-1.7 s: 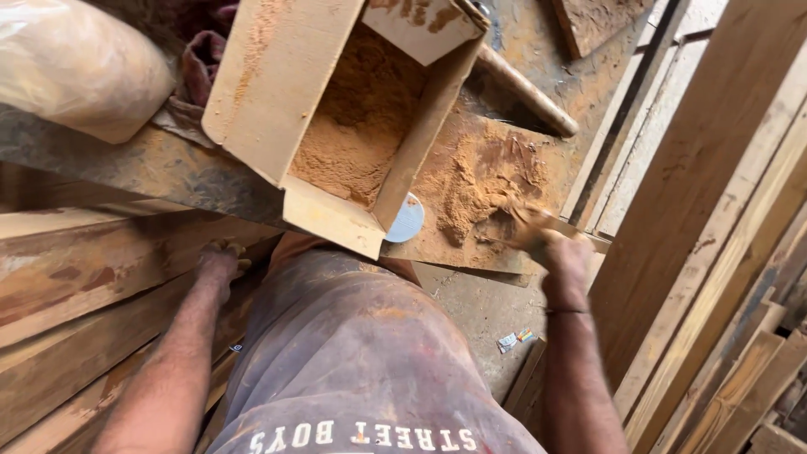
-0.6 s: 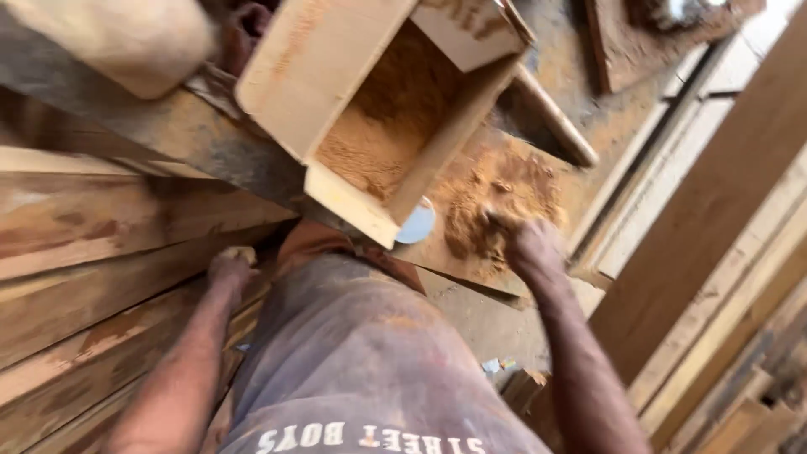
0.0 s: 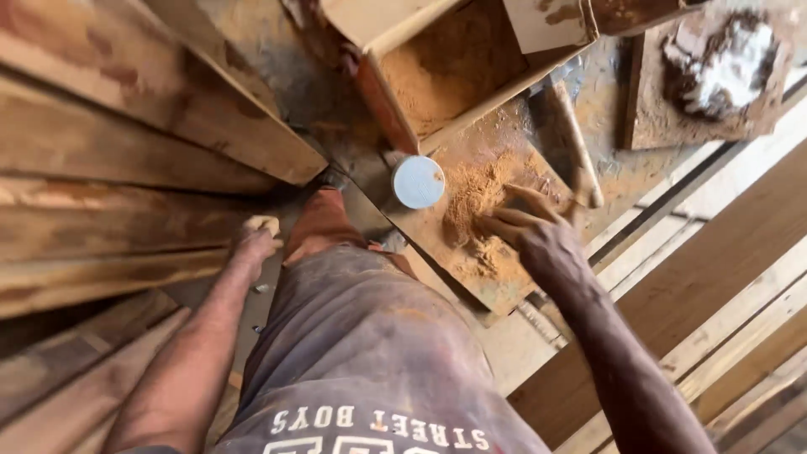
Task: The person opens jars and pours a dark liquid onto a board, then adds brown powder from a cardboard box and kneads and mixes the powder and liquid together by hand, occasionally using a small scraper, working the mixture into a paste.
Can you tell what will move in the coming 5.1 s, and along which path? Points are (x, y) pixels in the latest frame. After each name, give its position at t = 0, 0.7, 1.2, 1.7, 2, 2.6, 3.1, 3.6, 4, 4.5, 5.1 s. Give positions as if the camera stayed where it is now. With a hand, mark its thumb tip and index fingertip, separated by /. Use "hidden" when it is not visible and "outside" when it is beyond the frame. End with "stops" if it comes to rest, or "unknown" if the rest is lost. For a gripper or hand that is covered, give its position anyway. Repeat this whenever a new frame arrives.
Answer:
small metal scraper: (492, 221) (447, 207) (497, 251) (518, 318) (532, 261) (518, 255) (535, 243) (567, 210) (551, 234) (518, 205) (509, 233)
brown powder paste mixture: (479, 208) (453, 219) (484, 229) (540, 235) (536, 229) (523, 228) (515, 230) (537, 218) (526, 217) (524, 213) (514, 207)
left hand: (273, 224)/(273, 221) (261, 312)/(265, 314) (270, 273)/(272, 274) (290, 206)/(290, 203) (282, 185)/(277, 188) (252, 188)/(252, 185) (258, 181)/(255, 180) (268, 179)/(270, 177) (250, 184)/(246, 180) (271, 164)/(271, 165) (254, 182)/(257, 181)
right hand: (504, 222)/(486, 222) (450, 202)/(433, 213) (496, 253)/(484, 248) (529, 308)/(532, 297) (550, 254)/(549, 254) (532, 257)/(523, 249) (542, 257)/(530, 261) (577, 203)/(565, 210) (550, 243)/(539, 230) (529, 208)/(520, 209) (518, 236)/(505, 229)

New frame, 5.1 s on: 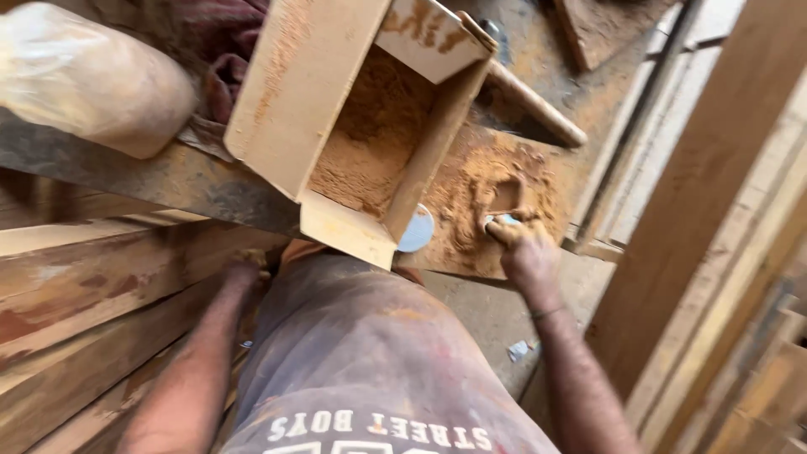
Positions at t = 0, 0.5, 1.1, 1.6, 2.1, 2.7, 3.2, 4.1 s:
small metal scraper: (501, 222) (510, 226) (538, 196) (525, 207) (491, 208) (447, 221) (437, 235) (416, 263)
brown powder paste mixture: (496, 198) (496, 208) (504, 197) (500, 205) (476, 220) (442, 226) (446, 234) (433, 244)
left hand: (259, 257)/(262, 254) (256, 259)/(257, 257) (264, 244)/(263, 238) (266, 276)/(268, 270) (275, 279)/(276, 275) (333, 375)/(336, 374) (315, 360)/(318, 357) (310, 349)/(312, 346)
right hand: (510, 222)/(495, 219) (518, 217)/(508, 216) (556, 184)/(548, 184) (538, 222)/(535, 212) (497, 191)/(488, 195) (454, 201)/(440, 211) (430, 216)/(419, 232) (423, 251)/(408, 270)

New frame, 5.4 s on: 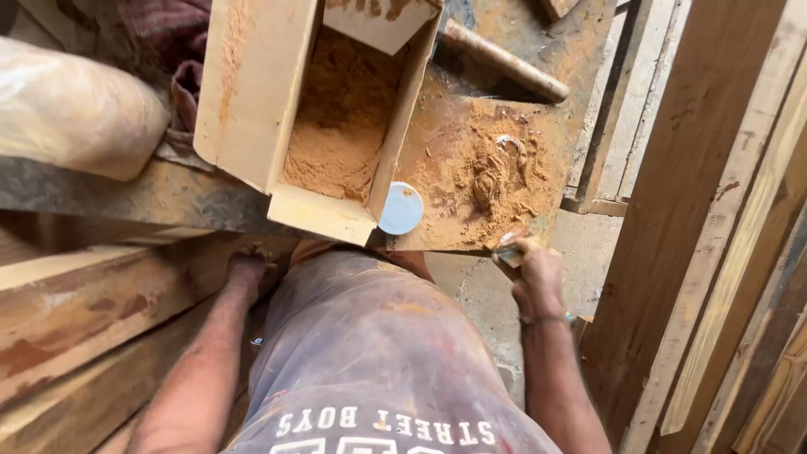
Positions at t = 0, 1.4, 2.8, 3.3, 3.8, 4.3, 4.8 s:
small metal scraper: (508, 248) (534, 160) (509, 166) (487, 199) (505, 175) (497, 182) (518, 156)
left hand: (266, 250)/(267, 244) (257, 256)/(257, 258) (258, 271)/(253, 268) (254, 273)/(244, 273) (257, 259)/(260, 255) (272, 273)/(271, 272) (275, 249)/(278, 246)
right hand: (519, 239)/(521, 229) (552, 164)/(546, 154) (532, 144)/(519, 154) (510, 195)/(499, 194) (519, 157)/(512, 165) (511, 181)/(498, 192) (534, 143)/(525, 152)

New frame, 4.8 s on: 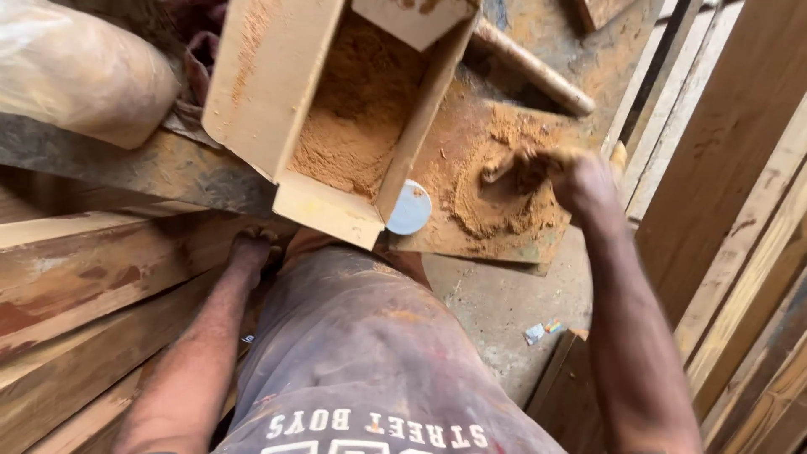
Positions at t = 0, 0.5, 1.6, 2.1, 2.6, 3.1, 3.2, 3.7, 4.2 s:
small metal scraper: (530, 172) (540, 225) (507, 222) (494, 195) (506, 171) (487, 176) (474, 214) (414, 172) (345, 223)
brown powder paste mixture: (506, 183) (507, 193) (501, 191) (487, 189) (494, 188) (479, 177) (484, 182) (437, 203) (370, 245)
left hand: (270, 234)/(272, 231) (267, 263)/(260, 263) (254, 258)/(246, 250) (249, 257)/(241, 254) (249, 255)/(248, 255) (259, 276)/(257, 276) (257, 275)/(256, 275) (278, 310)/(278, 306) (280, 357)/(284, 354)
right hand: (548, 161)/(537, 167) (546, 224)/(544, 209) (530, 211)/(516, 201) (504, 205)/(491, 204) (515, 168)/(508, 164) (505, 206)/(503, 214) (495, 216)/(489, 220) (414, 160)/(406, 163) (349, 223)/(337, 230)

